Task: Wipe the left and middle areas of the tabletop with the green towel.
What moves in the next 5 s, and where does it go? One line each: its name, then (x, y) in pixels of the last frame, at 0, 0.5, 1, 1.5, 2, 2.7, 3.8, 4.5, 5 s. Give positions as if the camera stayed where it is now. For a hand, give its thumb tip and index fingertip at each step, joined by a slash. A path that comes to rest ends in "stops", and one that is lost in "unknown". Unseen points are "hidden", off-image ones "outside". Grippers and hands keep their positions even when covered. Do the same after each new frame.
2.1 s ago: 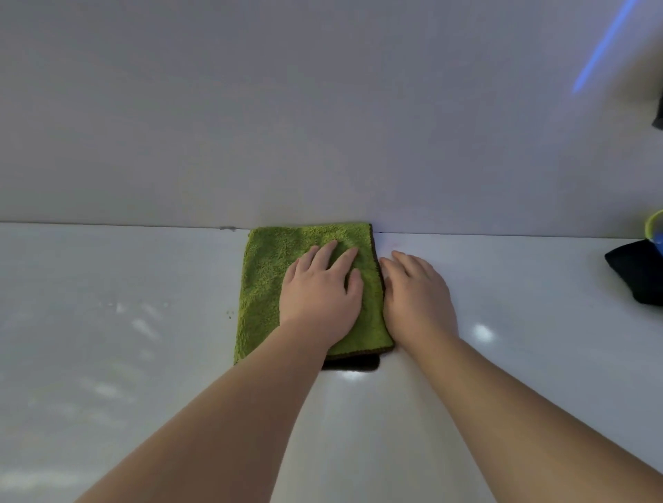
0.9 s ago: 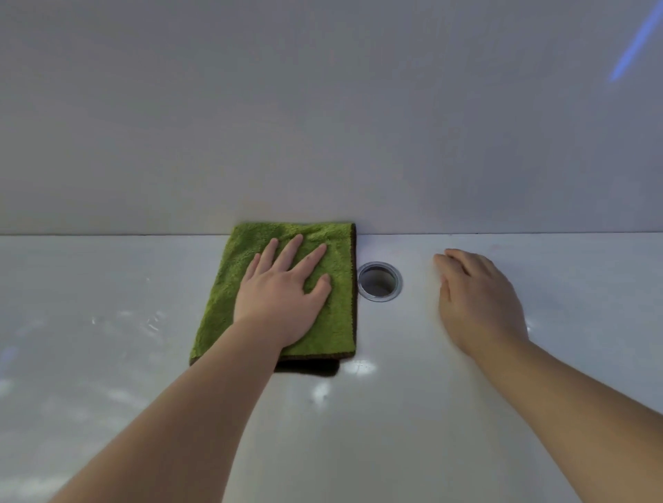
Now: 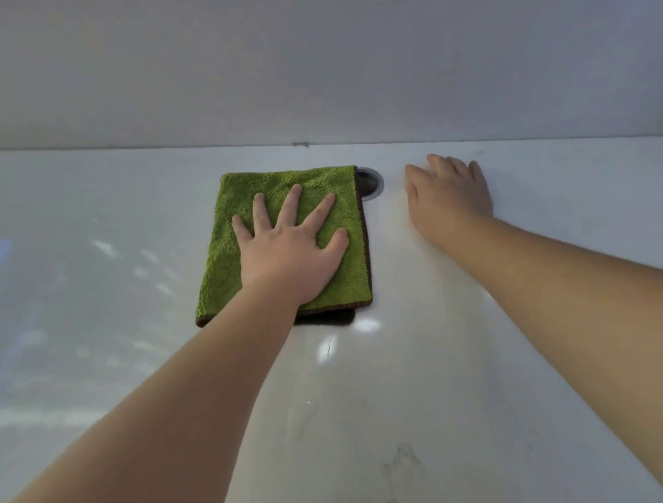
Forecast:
folded green towel: (288, 243) (298, 344) outside outside (245, 317) (262, 203) (232, 322) outside (131, 458)
left hand: (344, 227)/(329, 189) (368, 333)/(349, 274) outside/(319, 430) outside/(310, 425) (296, 282)/(290, 235) (305, 187)/(306, 158) (282, 312)/(279, 257) outside/(192, 468) (215, 419)/(188, 343)
right hand: (414, 184)/(411, 172) (395, 285)/(392, 257) (401, 346)/(390, 300) (398, 341)/(387, 307) (351, 282)/(352, 244) (354, 277)/(354, 250) (331, 314)/(336, 290) (316, 375)/(302, 328) (290, 303)/(287, 275)

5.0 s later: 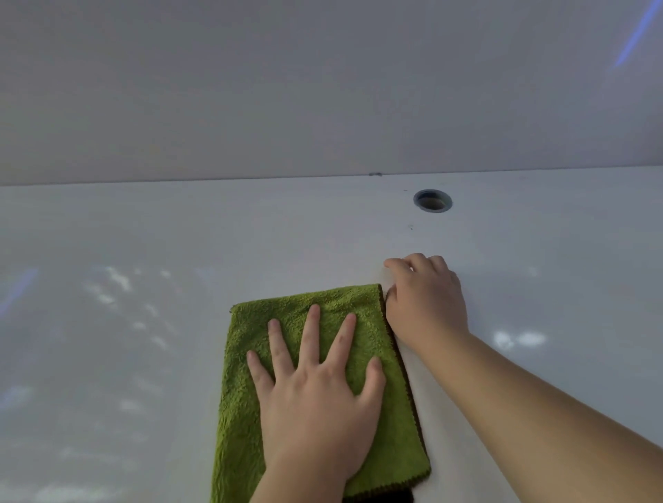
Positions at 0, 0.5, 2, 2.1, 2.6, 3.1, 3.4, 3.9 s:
folded green towel: (314, 391) (304, 271) (248, 336) (231, 372) (221, 406) (202, 315) (214, 271) (244, 220)
left hand: (380, 357)/(348, 301) (348, 243)/(338, 215) (294, 315)/(288, 273) (282, 348)/(275, 298) (281, 414)/(277, 357) (244, 283)/(242, 244) (246, 241)/(249, 213) (271, 200)/(275, 180)
right hand: (400, 286)/(390, 267) (381, 225)/(381, 226) (375, 222)/(379, 216) (375, 222)/(378, 218) (376, 225)/(377, 223) (311, 237)/(309, 218) (314, 243)/(312, 227) (314, 239)/(312, 229)

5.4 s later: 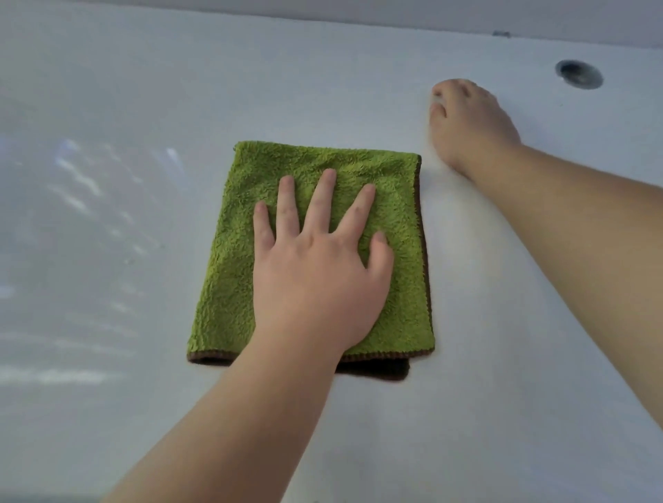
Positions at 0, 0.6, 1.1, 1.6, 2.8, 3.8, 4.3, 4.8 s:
folded green towel: (319, 252) (304, 273) (280, 129) (267, 83) (210, 184) (207, 123) (251, 61) (256, 63)
left hand: (383, 230)/(369, 175) (376, 256)/(368, 201) (330, 93)/(315, 55) (310, 47)/(300, 17) (255, 157)/(249, 113) (263, 97)/(251, 46) (294, 31)/(285, 3) (293, 32)/(285, 6)
right hand: (442, 101)/(438, 93) (442, 107)/(438, 98) (442, 112)/(437, 97) (353, 65)/(351, 50) (354, 64)/(354, 74) (354, 75)/(354, 62) (349, 70)/(352, 61) (350, 72)/(348, 56)

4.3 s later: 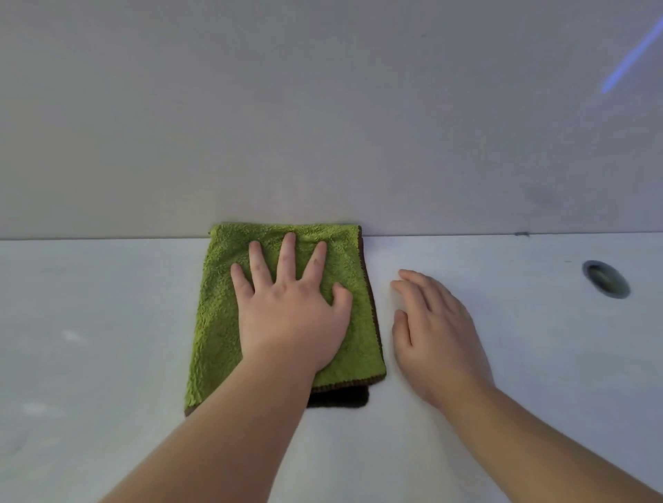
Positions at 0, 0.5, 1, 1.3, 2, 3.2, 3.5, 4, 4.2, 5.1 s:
folded green towel: (286, 309) (288, 304) (264, 312) (171, 321) (149, 323) outside outside outside outside (71, 323)
left hand: (339, 281)/(317, 234) (338, 280)/(316, 236) (284, 298)/(272, 248) (186, 306)/(174, 253) (207, 278)/(206, 229) outside/(132, 498) outside outside outside/(30, 502) (138, 284)/(140, 232)
right hand: (404, 315)/(396, 289) (404, 315)/(393, 286) (370, 294)/(366, 262) (309, 300)/(306, 267) (285, 287)/(281, 258) (241, 362)/(251, 327) (231, 380)/(241, 356) (229, 383)/(240, 372) (229, 377)/(243, 346) (224, 386)/(244, 339)

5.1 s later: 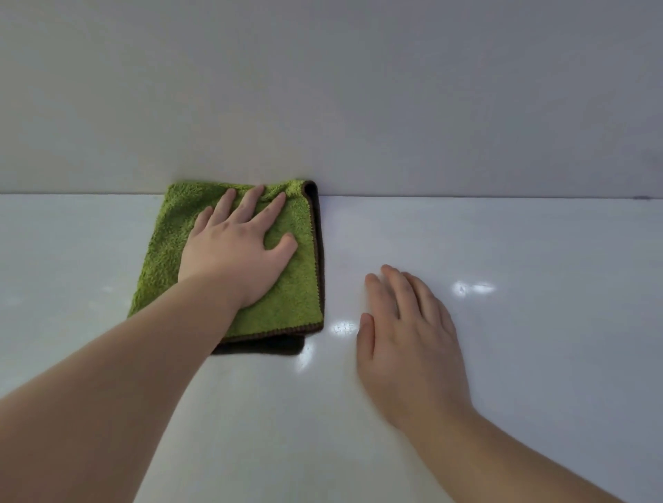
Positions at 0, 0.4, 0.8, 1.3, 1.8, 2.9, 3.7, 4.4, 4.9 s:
folded green towel: (235, 261) (224, 294) (143, 444) outside outside (164, 266) (130, 308) outside outside
left hand: (290, 229)/(280, 186) (281, 271)/(273, 220) (216, 407)/(210, 327) outside outside (204, 227)/(215, 190) (174, 280)/(187, 232) outside outside
right hand: (372, 318)/(377, 282) (374, 317)/(375, 283) (349, 333)/(349, 285) (264, 367)/(279, 324) (242, 345)/(256, 304) (241, 348)/(258, 312) (241, 347)/(249, 309) (226, 351)/(244, 311) (192, 339)/(205, 285)

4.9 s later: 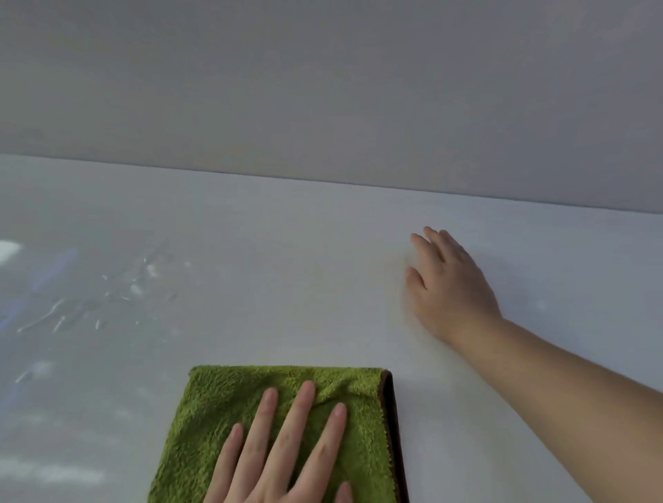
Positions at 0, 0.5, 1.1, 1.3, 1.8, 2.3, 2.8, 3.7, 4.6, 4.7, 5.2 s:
folded green towel: (280, 472) (280, 372) (294, 241) (301, 225) (304, 222) (268, 294) (177, 484) (205, 338) (248, 216) stops
left hand: (341, 483)/(335, 432) (329, 373)/(338, 353) (332, 210)/(335, 188) (336, 197)/(338, 177) (336, 197)/(338, 177) (308, 266)/(312, 235) (251, 440)/(265, 367) (260, 305)/(275, 261) (282, 189)/(288, 169) (283, 189)/(288, 170) (280, 194)/(286, 173)
right hand: (412, 265)/(415, 234) (372, 247)/(377, 224) (373, 243)/(374, 230) (375, 245)/(376, 234) (374, 244)/(375, 231) (376, 246)/(377, 226) (377, 247)/(375, 238) (374, 252)/(376, 230) (334, 209)/(342, 200) stops

